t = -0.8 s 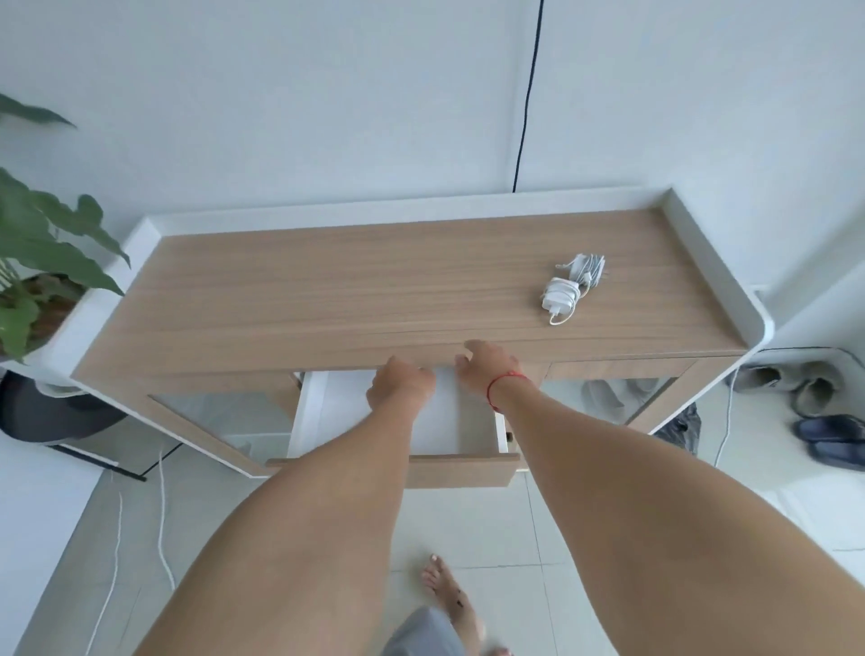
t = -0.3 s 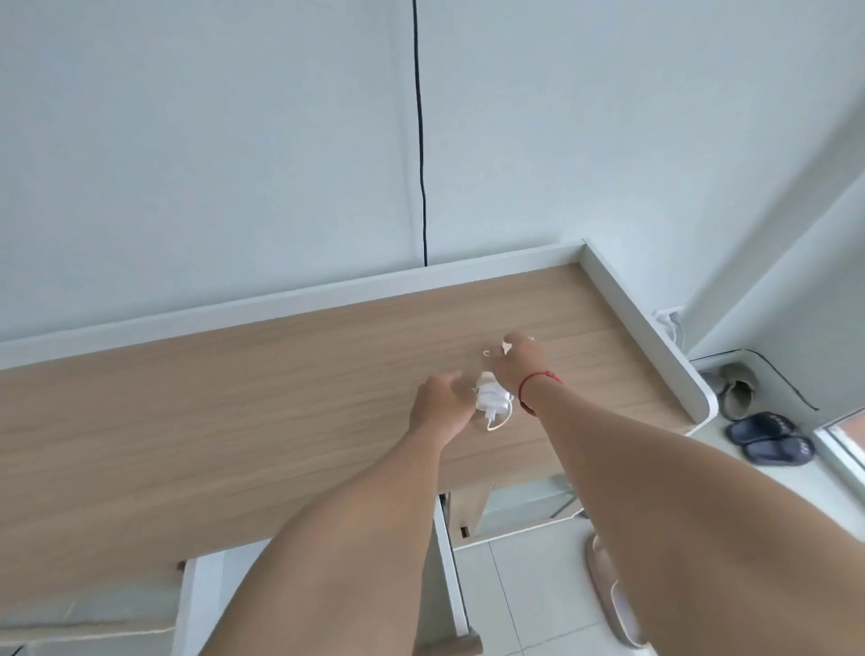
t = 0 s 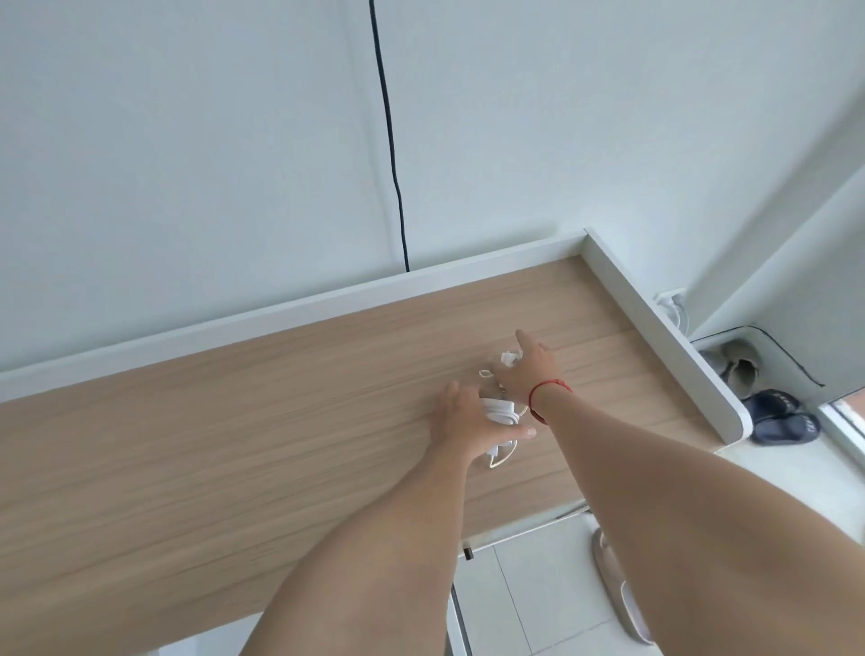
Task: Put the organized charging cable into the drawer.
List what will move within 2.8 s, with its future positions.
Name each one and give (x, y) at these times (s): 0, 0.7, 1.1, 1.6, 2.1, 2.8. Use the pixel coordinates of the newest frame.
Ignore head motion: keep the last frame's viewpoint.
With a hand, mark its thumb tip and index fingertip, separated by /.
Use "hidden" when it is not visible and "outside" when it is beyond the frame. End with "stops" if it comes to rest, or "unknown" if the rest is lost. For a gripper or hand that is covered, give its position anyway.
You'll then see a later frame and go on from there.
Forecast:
white charger with wrapped cord: (499, 417) (429, 479) (311, 655) outside outside outside
coiled white charging cable: (512, 360) (492, 396) (379, 621) outside outside outside
left hand: (538, 433)/(501, 401) (452, 501)/(431, 484) outside/(310, 647) outside outside outside
right hand: (489, 362)/(516, 332) (477, 399)/(487, 390) (353, 607)/(362, 585) outside/(357, 653) outside outside

